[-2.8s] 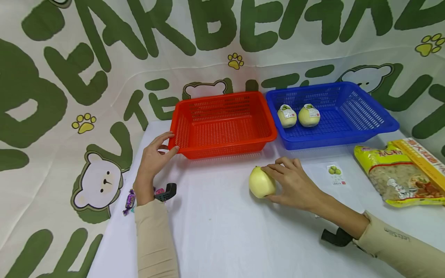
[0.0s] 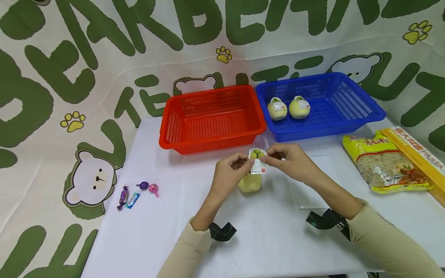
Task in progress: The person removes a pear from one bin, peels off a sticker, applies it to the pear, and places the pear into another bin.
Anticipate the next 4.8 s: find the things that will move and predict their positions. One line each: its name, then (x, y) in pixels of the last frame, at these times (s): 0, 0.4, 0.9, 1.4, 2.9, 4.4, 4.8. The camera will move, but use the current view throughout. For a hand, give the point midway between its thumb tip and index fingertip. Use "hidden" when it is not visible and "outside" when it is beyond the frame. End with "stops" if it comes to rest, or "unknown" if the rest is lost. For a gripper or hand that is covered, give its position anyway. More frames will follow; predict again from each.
pale yellow pear: (250, 179) (250, 179) (250, 179) (248, 178) (249, 180) (260, 178) (267, 152)
white fruit label sticker: (257, 161) (249, 168) (249, 170) (251, 172) (249, 180) (264, 174) (264, 145)
left hand: (251, 162) (240, 171) (241, 166) (244, 171) (245, 172) (257, 179) (261, 151)
right hand: (261, 162) (252, 168) (251, 169) (248, 172) (248, 171) (345, 118) (373, 114)

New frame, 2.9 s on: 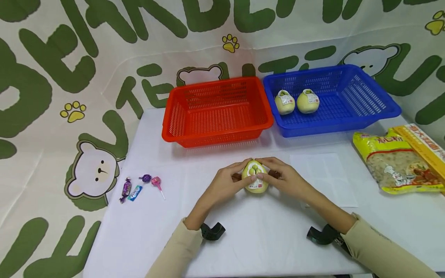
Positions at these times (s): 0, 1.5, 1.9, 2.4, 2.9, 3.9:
pale yellow pear: (255, 178) (266, 176) (273, 150) (286, 107) (319, 76) (331, 93)
white fruit label sticker: (255, 177) (271, 171) (272, 142) (285, 97) (316, 68) (332, 87)
left hand: (251, 169) (263, 176) (269, 148) (281, 103) (314, 73) (329, 89)
right hand: (254, 168) (358, 114) (388, 111) (388, 113) stops

